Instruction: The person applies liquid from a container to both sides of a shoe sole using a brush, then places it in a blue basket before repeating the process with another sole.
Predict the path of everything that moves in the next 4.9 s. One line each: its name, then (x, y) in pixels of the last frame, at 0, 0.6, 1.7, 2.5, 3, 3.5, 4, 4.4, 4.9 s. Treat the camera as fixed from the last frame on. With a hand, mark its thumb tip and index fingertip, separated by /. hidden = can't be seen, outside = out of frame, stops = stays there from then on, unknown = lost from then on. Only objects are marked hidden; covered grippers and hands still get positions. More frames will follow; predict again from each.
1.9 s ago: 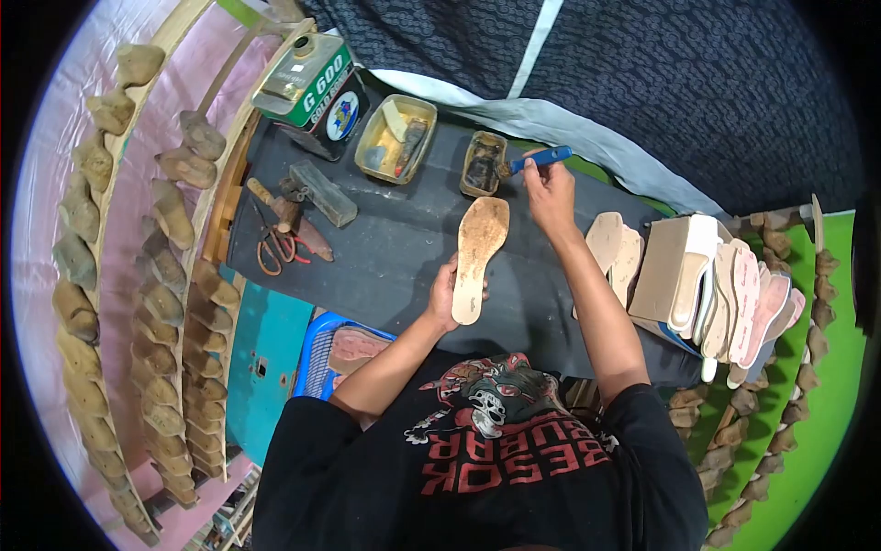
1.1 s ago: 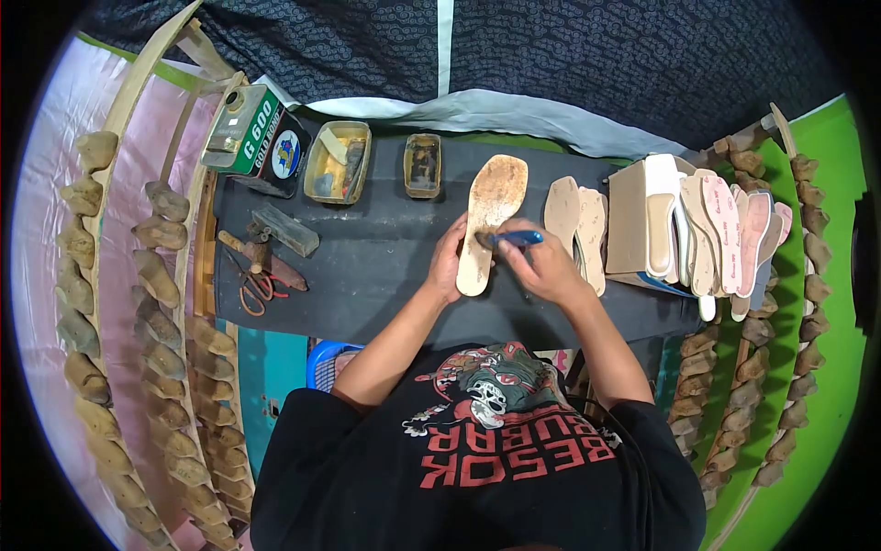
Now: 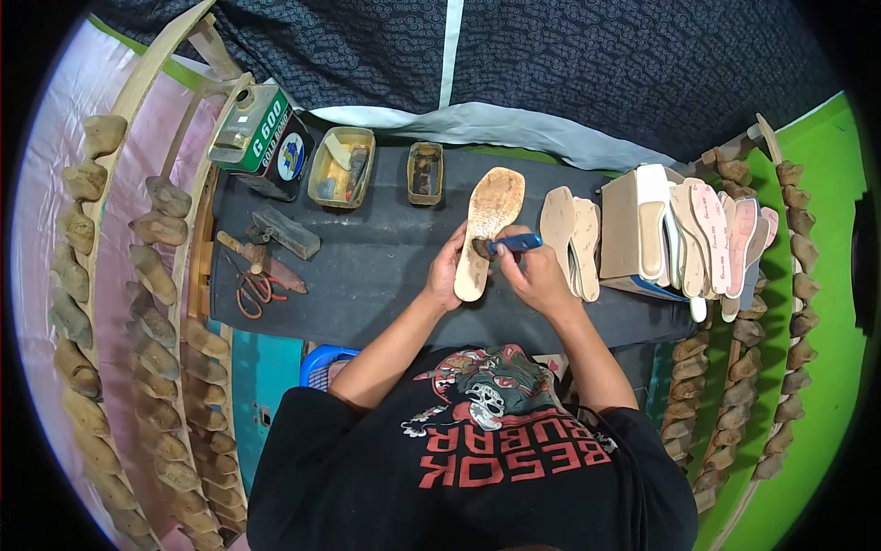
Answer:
tan shoe sole: (487, 229) (483, 233) (486, 258) (495, 254) (492, 246) (498, 240) (503, 239) (508, 237) (519, 230)
blue-handled brush: (509, 244) (500, 260) (518, 249) (526, 293) (544, 273) (544, 268) (549, 263) (550, 272) (562, 270)
left hand: (464, 234)/(486, 218) (462, 239)/(486, 228) (465, 270)/(478, 242) (470, 264)/(491, 241) (466, 257)/(489, 244) (472, 250)/(493, 240) (478, 247)/(499, 242) (486, 243)/(504, 239) (498, 238)/(513, 232)
right hand: (500, 251)/(500, 242) (491, 267)/(495, 258) (513, 252)/(510, 245) (519, 296)/(521, 287) (537, 273)/(536, 267) (535, 268)/(536, 260) (539, 264)/(539, 257) (543, 272)/(541, 268) (554, 270)/(554, 266)

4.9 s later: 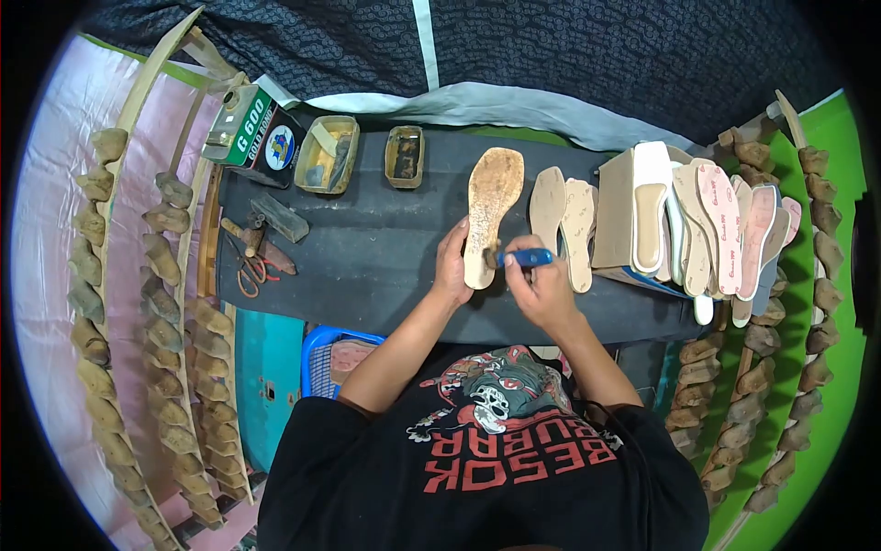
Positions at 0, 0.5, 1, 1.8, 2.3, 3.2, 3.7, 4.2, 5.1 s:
tan shoe sole: (489, 214) (497, 209) (499, 202) (490, 186) (492, 187) (495, 190) (486, 191) (474, 185) (486, 179)
blue-handled brush: (520, 258) (531, 241) (544, 230) (519, 268) (508, 270) (515, 258) (503, 261) (508, 261) (522, 271)
left hand: (465, 222)/(484, 215) (470, 218)/(489, 207) (470, 213)/(494, 204) (462, 196)/(483, 186) (465, 197)/(487, 188) (468, 203)/(493, 190) (459, 205)/(483, 191) (448, 196)/(474, 185) (460, 193)/(476, 173)
right hand: (510, 257)/(511, 253) (519, 242)/(521, 235) (535, 230)/(537, 221) (512, 262)/(510, 253) (497, 270)/(499, 259) (506, 255)/(502, 248) (490, 260)/(491, 250) (495, 262)/(495, 253) (509, 274)/(511, 263)

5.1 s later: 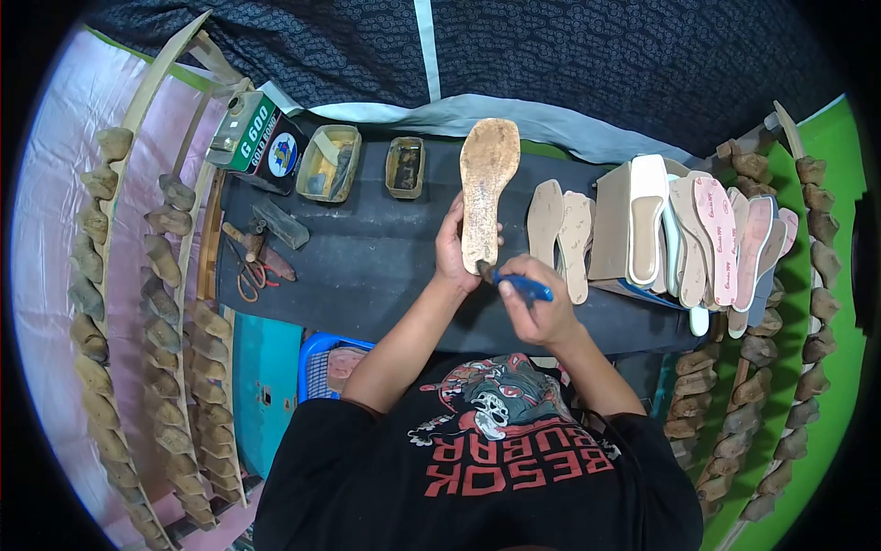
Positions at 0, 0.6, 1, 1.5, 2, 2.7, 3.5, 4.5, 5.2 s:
blue-handled brush: (518, 282) (521, 279) (514, 277) (500, 268) (483, 262) (467, 271) (489, 245) (510, 235) (504, 274)
left hand: (459, 205)/(474, 185) (456, 206)/(472, 190) (451, 206)/(466, 187) (449, 210)/(472, 199) (447, 211)/(474, 203) (450, 214)/(483, 211) (460, 211)/(489, 199) stops
right hand: (505, 285)/(507, 274) (509, 274)/(506, 267) (502, 276)/(503, 268) (486, 273)/(486, 262) (472, 268)/(470, 258) (464, 288)/(461, 265) (474, 251)/(476, 240) (495, 235)/(497, 229) (493, 274)/(499, 266)

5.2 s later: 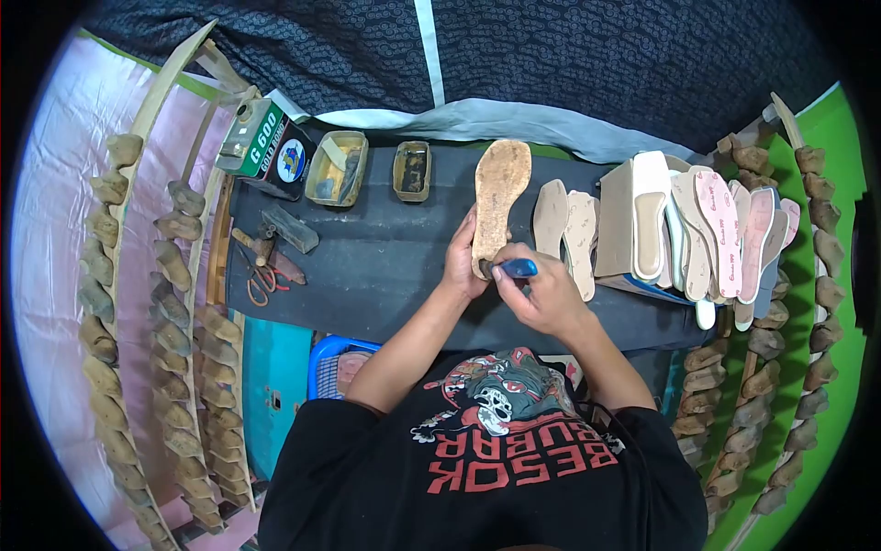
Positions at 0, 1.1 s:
tan shoe sole: (497, 204) (427, 279)
blue-handled brush: (511, 269) (466, 197)
left hand: (473, 214)/(492, 200) (406, 288)/(428, 282)
right hand: (500, 269)/(506, 261) (464, 192)/(456, 190)

